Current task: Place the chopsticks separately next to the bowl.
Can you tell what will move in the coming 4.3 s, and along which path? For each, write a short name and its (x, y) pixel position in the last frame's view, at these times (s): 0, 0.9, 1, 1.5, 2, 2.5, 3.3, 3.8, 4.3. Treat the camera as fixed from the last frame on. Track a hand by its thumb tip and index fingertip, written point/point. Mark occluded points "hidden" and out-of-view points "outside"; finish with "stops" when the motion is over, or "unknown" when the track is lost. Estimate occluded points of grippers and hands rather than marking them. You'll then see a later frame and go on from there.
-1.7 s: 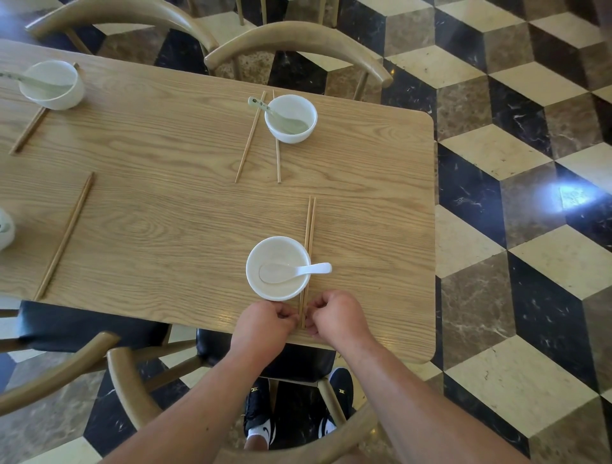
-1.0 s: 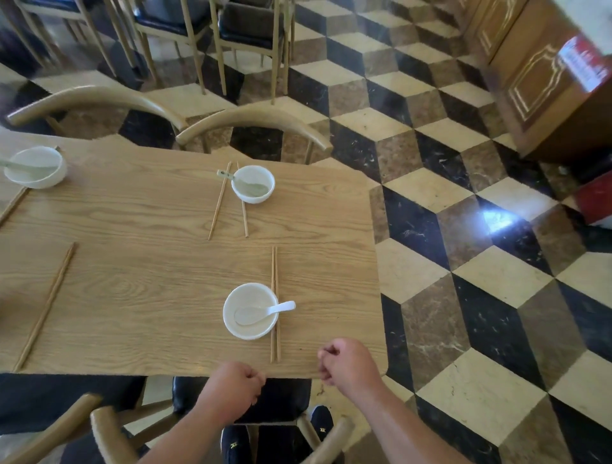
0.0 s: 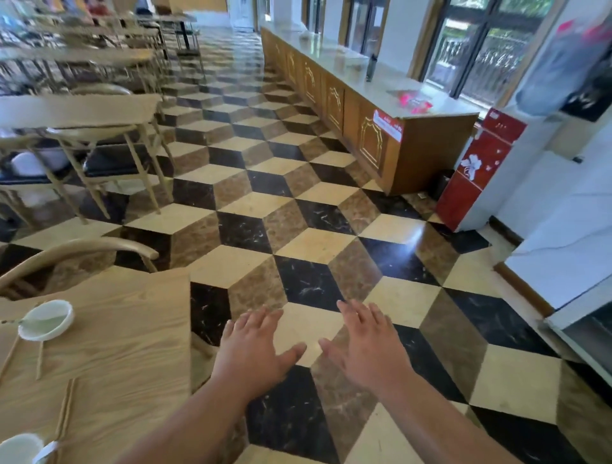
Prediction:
left hand: (305, 336)/(279, 301) (246, 174)/(228, 168) (241, 165)/(222, 162) (199, 132)/(176, 135) (133, 132)/(116, 143) (36, 122)/(12, 138) outside outside/(1, 271) (33, 297)/(34, 293)
right hand: (322, 335)/(340, 299) (261, 177)/(273, 167) (255, 169)/(266, 161) (215, 130)/(217, 128) (149, 125)/(151, 123) (55, 114)/(52, 114) outside outside (1, 303)/(7, 312)

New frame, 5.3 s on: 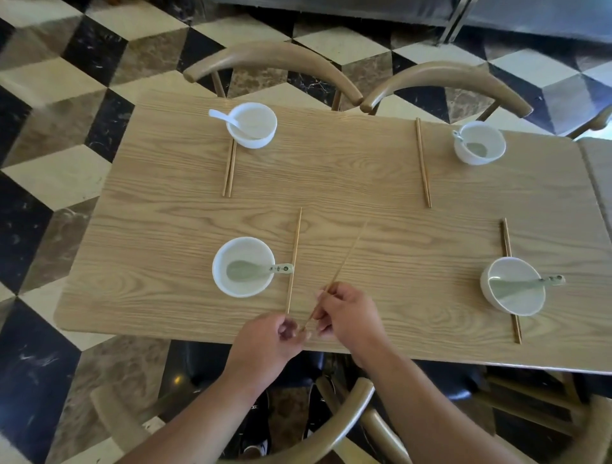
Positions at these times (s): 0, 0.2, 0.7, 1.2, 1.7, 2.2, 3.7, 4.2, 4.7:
light wooden chopstick: (337, 275) (363, 265) (322, 275) (296, 272) (295, 270) (300, 269) (293, 268) (298, 254) (298, 254)
left hand: (310, 334)/(299, 335) (294, 319)/(283, 316) (288, 315)/(283, 321) (283, 316)/(284, 321) (287, 316)/(284, 319) (287, 316)/(284, 321) (284, 317)/(283, 322) (298, 314)/(294, 333) (487, 347)/(475, 367)
right hand: (320, 295)/(316, 301) (370, 263)/(358, 256) (334, 288)/(337, 274) (298, 309)/(296, 304) (295, 313)/(296, 313) (302, 312)/(300, 315) (297, 310)/(292, 311) (324, 315)/(320, 323) (518, 354)/(518, 363)

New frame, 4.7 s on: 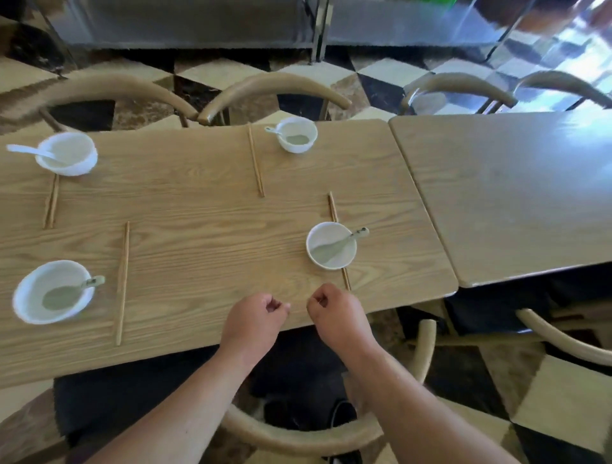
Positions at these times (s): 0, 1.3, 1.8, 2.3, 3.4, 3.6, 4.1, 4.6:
brown wooden chopstick: (338, 242) (380, 246) (370, 230) (353, 231) (388, 234) (371, 247) (353, 244) (354, 243)
brown wooden chopstick: (340, 242) (383, 245) (401, 219) (408, 239) (391, 233) (374, 247) (359, 244) (358, 246)
left hand: (288, 301)/(280, 322) (371, 285)/(368, 286) (403, 266)/(401, 269) (358, 268)/(346, 263) (369, 278)/(367, 282) (370, 273)/(367, 277) (362, 277)/(361, 280) (361, 279)/(365, 283)
right hand: (312, 299)/(313, 307) (400, 266)/(401, 269) (402, 237)/(402, 243) (431, 222)/(421, 228) (414, 234)/(412, 237) (380, 243)/(382, 243) (374, 282)/(374, 284) (375, 282)/(371, 286)

